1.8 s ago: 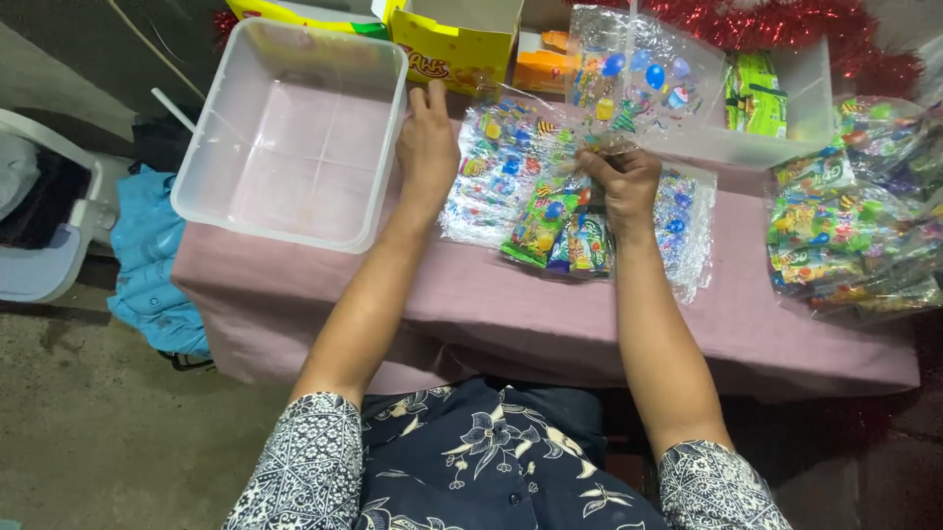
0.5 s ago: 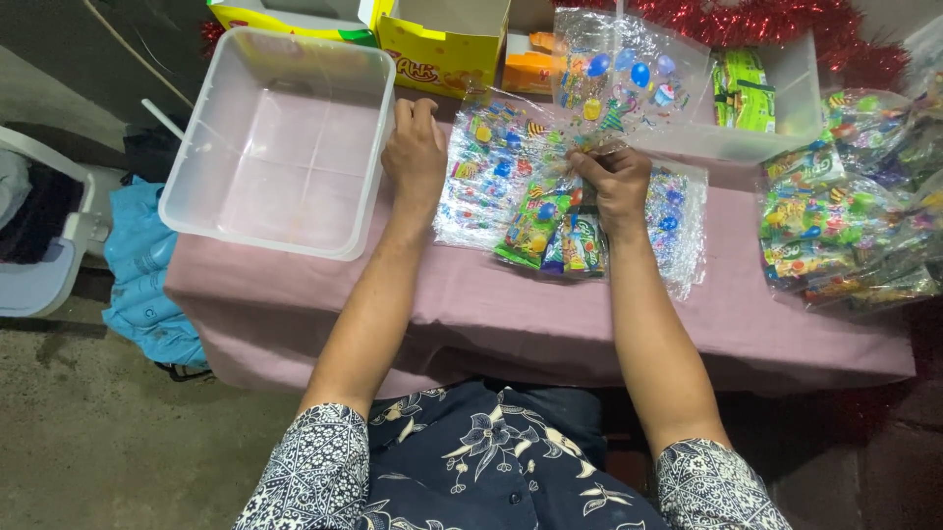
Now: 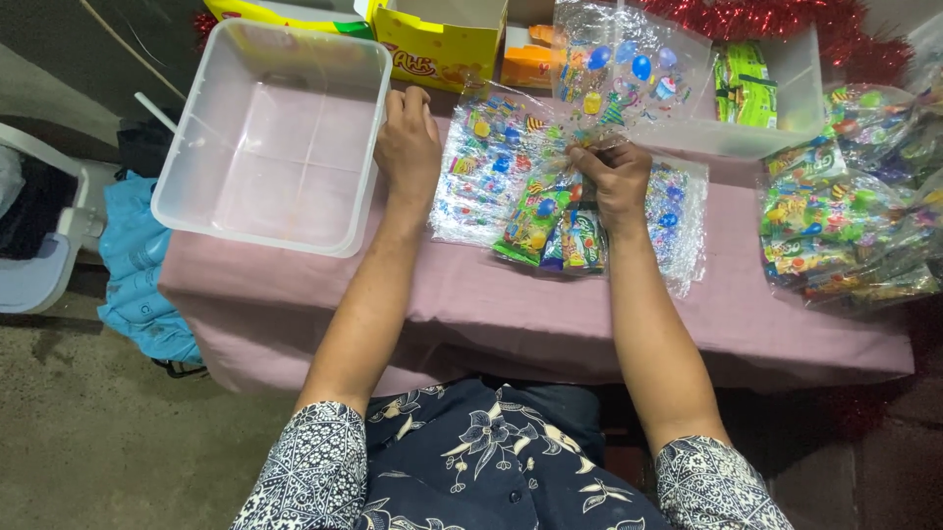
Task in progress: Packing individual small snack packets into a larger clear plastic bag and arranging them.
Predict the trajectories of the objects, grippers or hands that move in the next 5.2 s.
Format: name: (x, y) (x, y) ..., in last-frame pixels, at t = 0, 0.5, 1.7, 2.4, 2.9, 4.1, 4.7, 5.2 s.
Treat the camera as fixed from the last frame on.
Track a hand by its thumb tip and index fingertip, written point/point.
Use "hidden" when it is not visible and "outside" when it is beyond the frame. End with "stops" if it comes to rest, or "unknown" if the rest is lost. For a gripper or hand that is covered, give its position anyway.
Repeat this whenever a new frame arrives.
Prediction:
balloon-print bag filled with snack packets: (586, 162) (590, 159) (577, 160) (576, 158) (576, 157) (573, 147) stops
left hand: (426, 111)/(423, 103) (490, 79)/(487, 81) (561, 148)/(555, 142) (566, 157)/(562, 144) (560, 154)/(566, 145) (564, 150)/(569, 144) (566, 150)/(567, 143) (567, 147)/(567, 137)
right hand: (570, 150)/(577, 150) (578, 144)/(583, 142) (560, 148)/(569, 148) (558, 147)/(592, 135) (563, 149)/(590, 144) (569, 146)/(579, 142) (573, 149)/(580, 140) (560, 148)/(570, 144)

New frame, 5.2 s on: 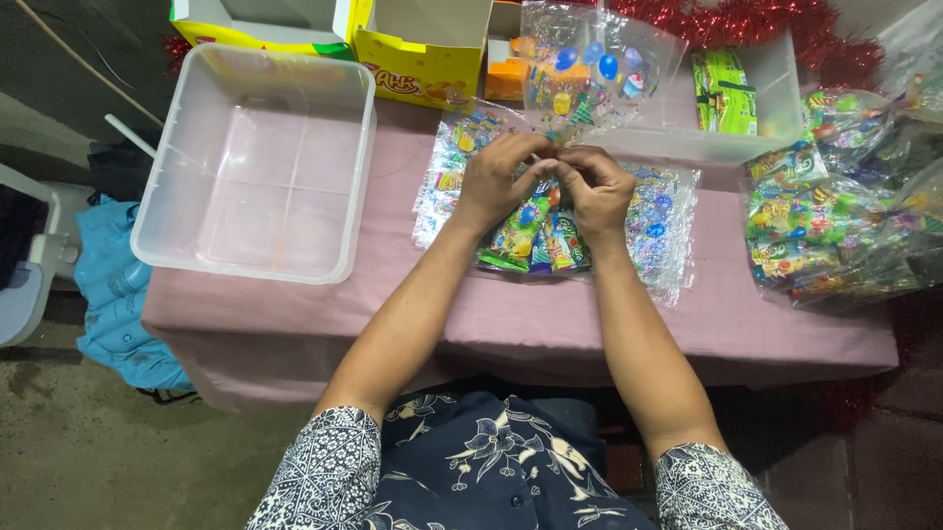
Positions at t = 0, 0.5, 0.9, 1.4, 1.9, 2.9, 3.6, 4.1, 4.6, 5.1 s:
right hand: (549, 162)/(559, 158) (556, 158)/(560, 157) (552, 159)/(559, 163) (565, 157)/(572, 163) (575, 150)/(585, 157) (564, 155)/(568, 155) (565, 150)/(572, 151) (561, 154)/(568, 154) stops

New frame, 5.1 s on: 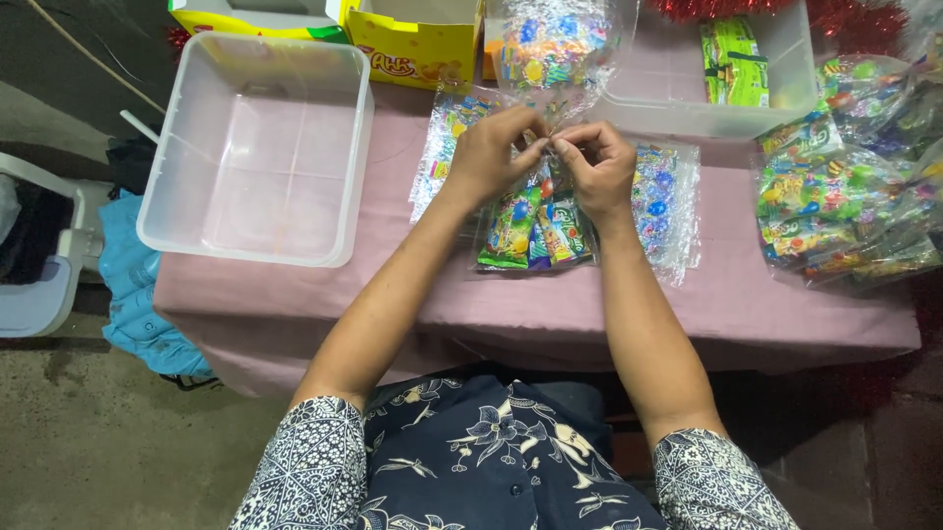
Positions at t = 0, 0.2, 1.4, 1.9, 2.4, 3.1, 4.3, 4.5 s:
left hand: (546, 145)/(544, 140) (538, 146)/(537, 137) (557, 142)/(540, 138) (550, 129)/(543, 132) (547, 125)/(539, 131) (542, 127)/(541, 133) (521, 128)/(523, 131) (529, 138)/(512, 118)
right hand: (555, 139)/(563, 136) (559, 136)/(567, 136) (563, 134)/(571, 135) (553, 146)/(559, 148) (549, 147)/(550, 144) (534, 157)/(546, 149) (557, 135)/(565, 136) (562, 133)/(570, 135)

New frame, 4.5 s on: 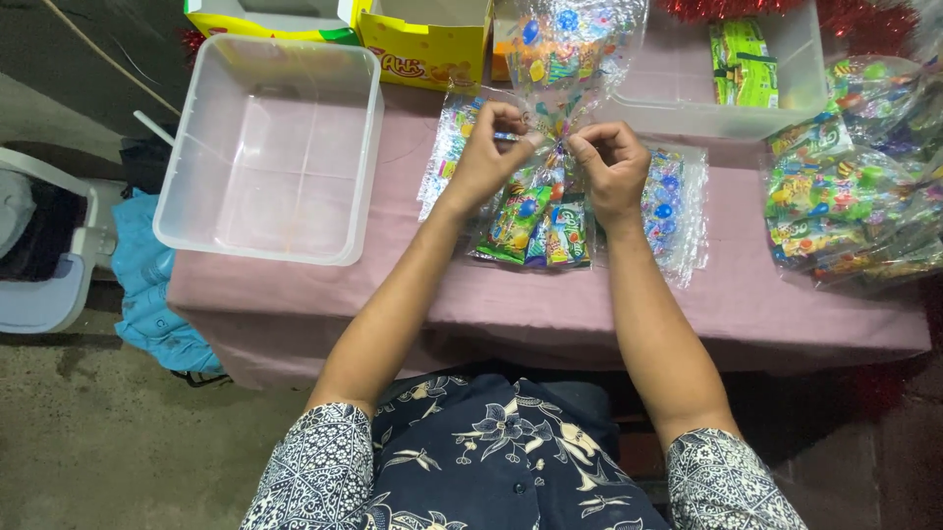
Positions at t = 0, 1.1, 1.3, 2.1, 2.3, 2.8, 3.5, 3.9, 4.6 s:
balloon-print bag filled with snack packets: (551, 144) (865, 112) (921, 132) (892, 156) (890, 151) (871, 166) stops
empty balloon-print plastic bag: hidden hidden hidden hidden hidden hidden hidden (593, 167) (574, 172)
left hand: (538, 139)/(521, 119) (749, 124)/(752, 57) (775, 143)/(772, 99) (748, 186)/(781, 125) (751, 195)/(803, 125) (576, 146)/(590, 113) (544, 167)/(545, 158) (533, 165)/(535, 153) (520, 161)/(521, 146)
right hand: (571, 134)/(579, 136) (763, 155)/(779, 145) (826, 181)/(842, 175) (780, 191)/(786, 191) (791, 192)/(805, 186) (681, 185)/(713, 149) (688, 176)/(703, 151) (702, 153)/(725, 139) (707, 213)/(733, 168)

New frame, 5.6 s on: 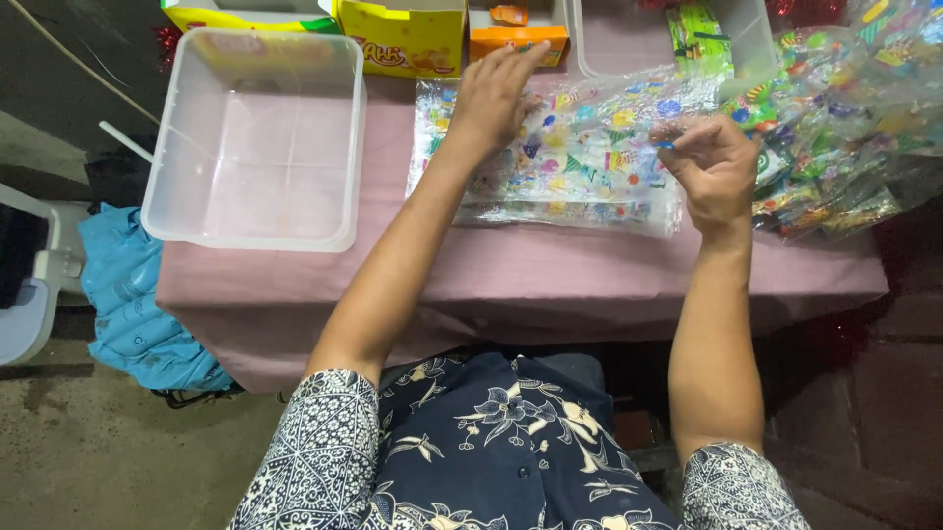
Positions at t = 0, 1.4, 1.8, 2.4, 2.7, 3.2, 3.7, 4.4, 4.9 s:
stack of empty balloon-print plastic bags: (545, 165) (552, 167) (557, 179) (566, 171) (570, 157) (579, 142) (583, 96) (581, 145) (593, 107)
empty balloon-print plastic bag: (575, 135) hidden hidden (542, 52) (541, 85) hidden hidden hidden hidden
left hand: (535, 102)/(547, 48) (525, 146)/(526, 133) (528, 158)/(542, 133) (536, 148)/(550, 125) (529, 115)/(550, 108) (559, 111)/(582, 52) (519, 73)/(520, 60) (524, 110)/(495, 84) (482, 19)/(484, 36)

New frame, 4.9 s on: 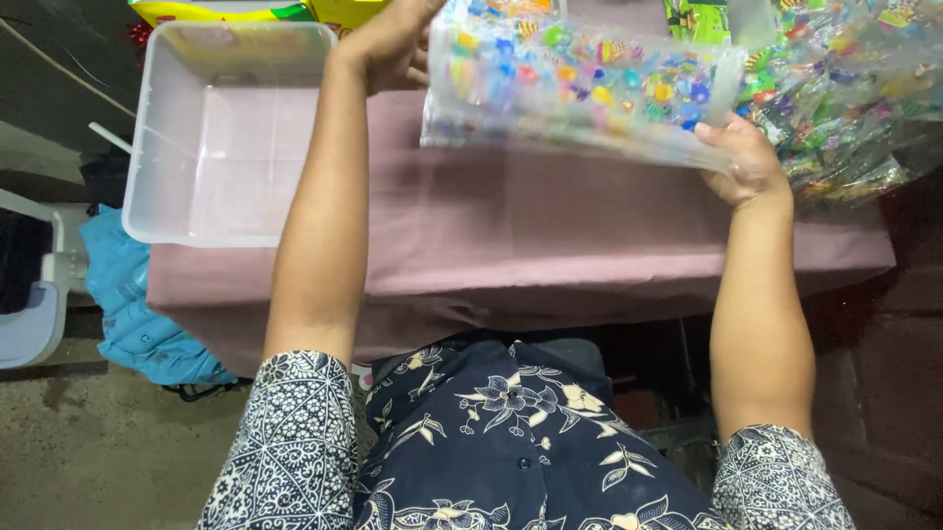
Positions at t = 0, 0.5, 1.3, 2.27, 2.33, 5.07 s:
stack of empty balloon-print plastic bags: (579, 85) (568, 129) (556, 153) (549, 172) (549, 172) (558, 168)
left hand: outside/(463, 15) (468, 92)/(420, 32) (533, 120)/(524, 100) (529, 57)/(527, 58) (529, 54)/(527, 54) (529, 175)/(548, 110)
right hand: (699, 128)/(694, 108) (674, 144)/(677, 135) (659, 156)/(659, 153) (700, 107)/(693, 118) (704, 101)/(692, 119) unknown

